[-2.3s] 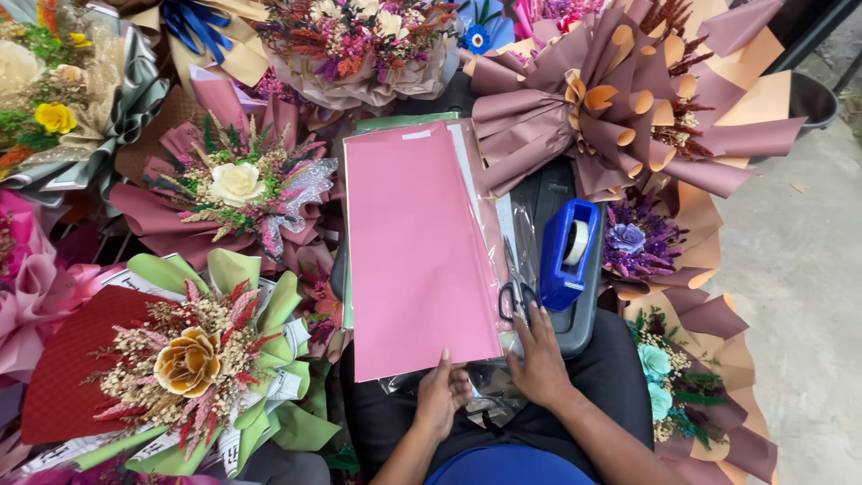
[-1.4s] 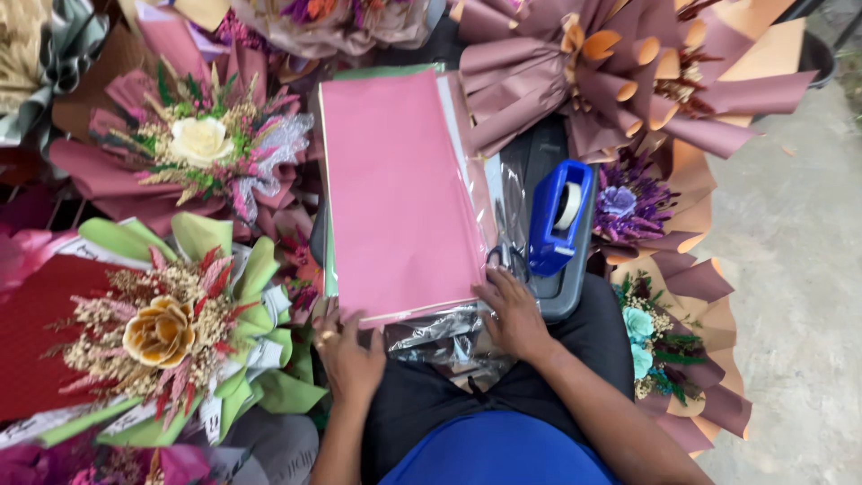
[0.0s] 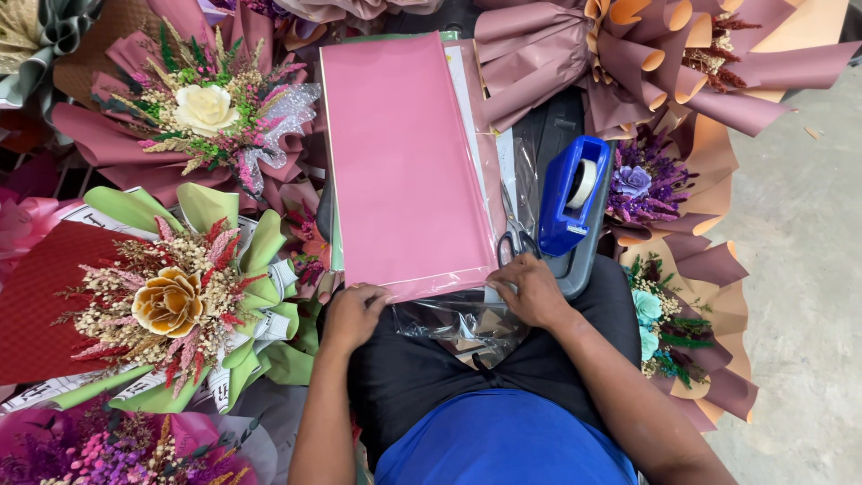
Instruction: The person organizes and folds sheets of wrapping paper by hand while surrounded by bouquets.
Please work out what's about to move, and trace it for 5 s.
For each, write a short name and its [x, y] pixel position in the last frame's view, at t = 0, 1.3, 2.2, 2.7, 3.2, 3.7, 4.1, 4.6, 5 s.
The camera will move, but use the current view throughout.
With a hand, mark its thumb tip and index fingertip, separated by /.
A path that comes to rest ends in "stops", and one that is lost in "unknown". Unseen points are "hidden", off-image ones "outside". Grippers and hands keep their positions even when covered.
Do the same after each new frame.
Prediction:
pink and cream wrapping paper sheet: [404, 159] [402, 157] [400, 156] [402, 155] [403, 147] [423, 186] [412, 180] stops
left hand: [389, 297]/[393, 296] [373, 261]/[335, 244] [380, 268]/[336, 256] [361, 252]/[349, 241] [355, 205]/[345, 194] [391, 288]/[385, 273] [364, 262]/[368, 275] [375, 278]/[369, 274] [358, 278]/[363, 282]
right hand: [490, 285]/[489, 282] [485, 287]/[487, 287] [479, 284]/[481, 282] [480, 284]/[479, 283] [479, 275]/[479, 272] [480, 266]/[494, 258] [482, 269]/[494, 256] [494, 267]/[495, 262] [443, 318]/[445, 301]

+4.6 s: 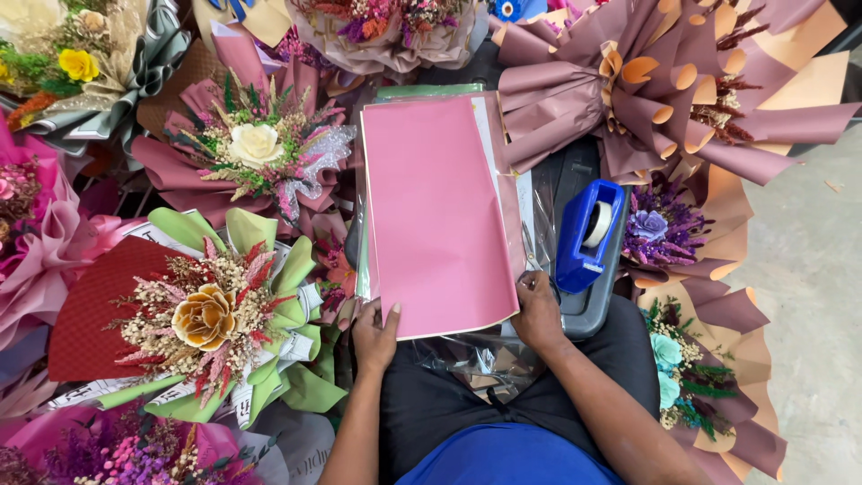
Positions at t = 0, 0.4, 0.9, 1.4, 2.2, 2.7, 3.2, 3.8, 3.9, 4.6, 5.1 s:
left hand: [398, 305]/[391, 301] [381, 304]/[385, 309] [385, 304]/[384, 304] [375, 305]/[368, 298] [457, 289]/[431, 264] [457, 289]/[431, 265] [446, 332]/[457, 305] [462, 341]/[456, 307] [461, 338]/[460, 317] [437, 293]/[440, 288] [454, 323]/[457, 312]
right hand: [513, 300]/[514, 295] [462, 348]/[464, 331] [483, 353]/[490, 300] [490, 354]/[510, 342] [495, 354]/[517, 348] [495, 354]/[517, 347] [496, 351]/[511, 323] [496, 352]/[499, 297] [497, 355]/[509, 322] [451, 363]/[440, 307] [523, 268]/[494, 262]

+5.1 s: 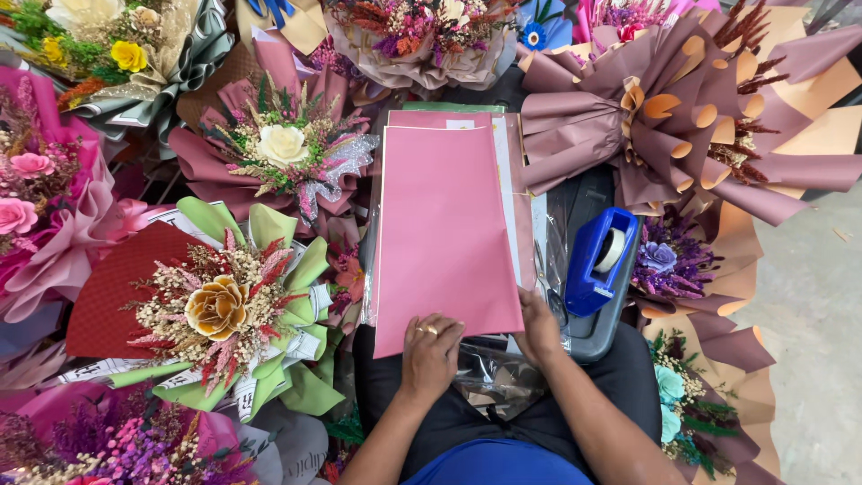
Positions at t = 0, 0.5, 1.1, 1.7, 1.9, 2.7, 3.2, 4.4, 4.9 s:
pink and cream wrapping paper sheet: [444, 232] [445, 240] [453, 239] [460, 237] [452, 232] [530, 183] [459, 241] [442, 243] [462, 254]
cream wrapping paper sheets: hidden hidden [388, 242] [392, 244] [388, 255] [446, 236] [399, 254] [485, 240] [388, 239]
left hand: [461, 337]/[465, 327] [458, 353]/[459, 346] [450, 353]/[445, 340] [436, 354]/[420, 330] [428, 351]/[403, 321] [422, 340]/[392, 325] [429, 353]/[421, 340] [409, 345]/[416, 341] [405, 342]/[414, 342]
right hand: [532, 289]/[503, 281] [508, 303]/[511, 285] [519, 305]/[534, 303] [531, 278]/[523, 275] [524, 274]/[520, 267] [570, 227]/[540, 209] [426, 335]/[424, 338] [480, 276]/[470, 275] [506, 283]/[509, 276]

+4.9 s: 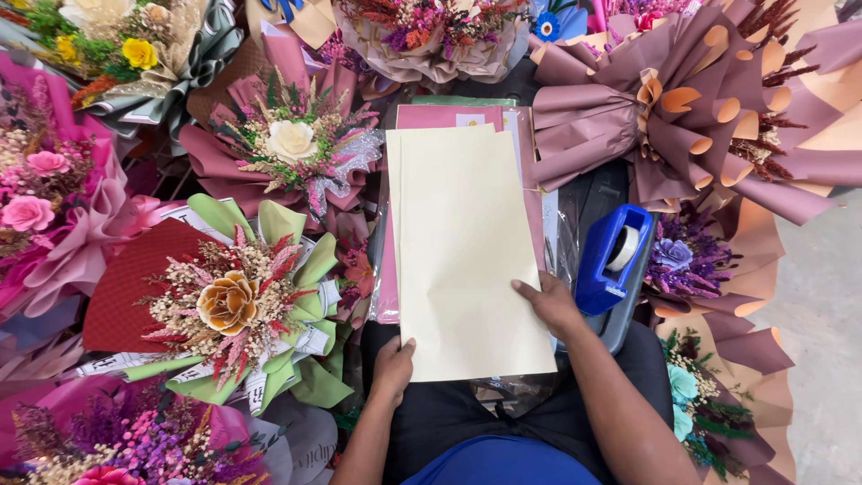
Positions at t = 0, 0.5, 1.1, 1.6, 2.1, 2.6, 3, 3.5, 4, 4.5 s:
pink and cream wrapping paper sheet: [469, 252] [460, 245] [455, 234] [457, 232] [455, 227] [460, 223] [456, 222] [465, 223] [455, 224] [456, 216]
cream wrapping paper sheets: [395, 236] hidden hidden hidden hidden hidden hidden hidden hidden [404, 262]
left hand: [411, 340]/[420, 339] [415, 336]/[419, 340] [405, 315]/[407, 313] [411, 309]/[391, 297] [410, 301]/[389, 283] [404, 316]/[394, 311] [428, 319]/[386, 300] [426, 309]/[410, 304] [437, 323]/[410, 310] [413, 306]/[418, 308]
right hand: [512, 282]/[516, 274] [513, 267]/[523, 270] [473, 351]/[469, 336] [473, 342]/[480, 344] [479, 332]/[485, 332] [475, 323]/[478, 320] [476, 322]/[479, 329] [488, 326]/[483, 321] [488, 323]/[473, 315] [494, 322]/[480, 308]

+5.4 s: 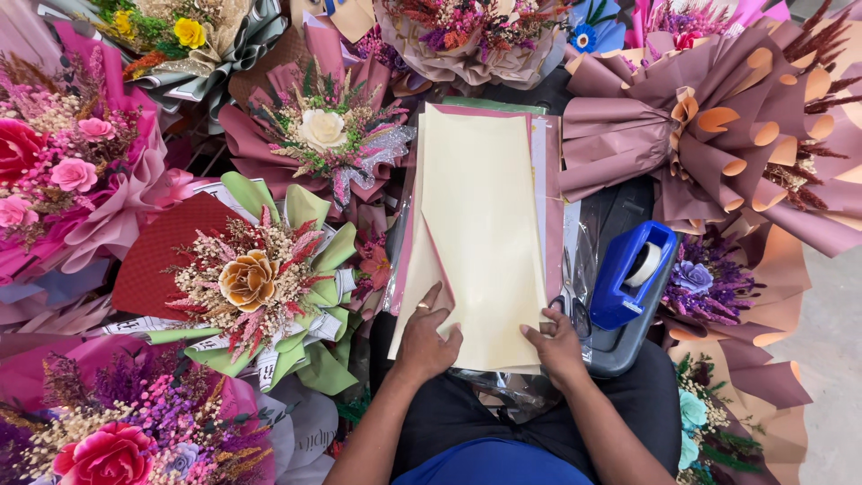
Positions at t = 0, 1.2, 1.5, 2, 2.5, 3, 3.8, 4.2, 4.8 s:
pink and cream wrapping paper sheet: [485, 238] [490, 236] [482, 237] [566, 235] [520, 286] [489, 278] [480, 291] [488, 285] [491, 270]
left hand: [463, 326]/[455, 326] [493, 315]/[495, 307] [443, 285]/[459, 277] [480, 307]/[454, 267] [440, 298]/[449, 294] [422, 323]/[419, 313] [418, 305]/[429, 299] [476, 326]/[456, 287] [479, 318]/[457, 284]
right hand: [528, 325]/[549, 313] [510, 308]/[518, 308] [551, 295]/[557, 298] [601, 271]/[596, 262] [564, 339]/[568, 342] [539, 361]/[532, 353] [530, 372]/[529, 335] [518, 365]/[508, 343] [515, 350]/[513, 351]

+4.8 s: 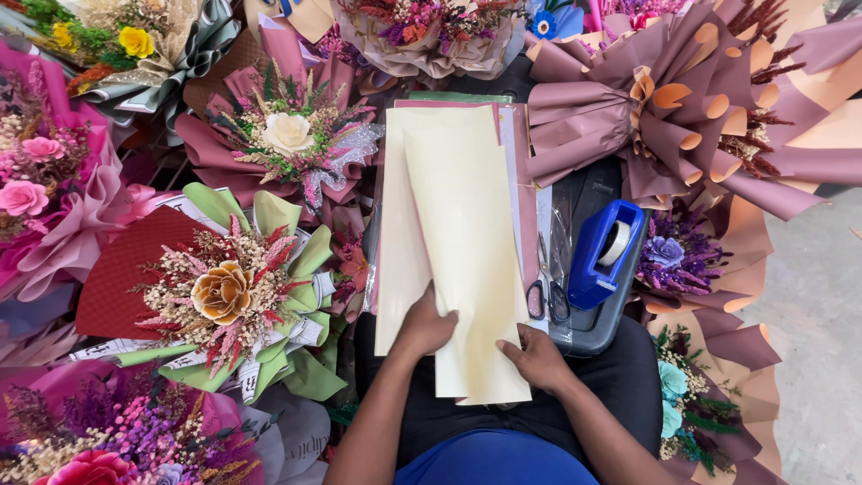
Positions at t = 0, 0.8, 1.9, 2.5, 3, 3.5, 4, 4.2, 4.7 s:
pink and cream wrapping paper sheet: [469, 263] [485, 267] [508, 178] [516, 186] [510, 153] [450, 186] [459, 256] stops
left hand: [460, 311]/[437, 279] [491, 295]/[476, 283] [491, 253]/[482, 228] [505, 222]/[492, 205] [499, 208]/[489, 193] [429, 155]/[412, 141] [453, 272]/[462, 288] [453, 278]/[456, 290] [419, 281]/[414, 276]
right hand: [499, 339]/[498, 340] [502, 332]/[500, 326] [520, 228]/[518, 230] [538, 228]/[541, 233] [521, 234]/[527, 237] [511, 313]/[527, 332] [484, 294]/[492, 309] [481, 300]/[483, 308] [527, 299]/[527, 304]

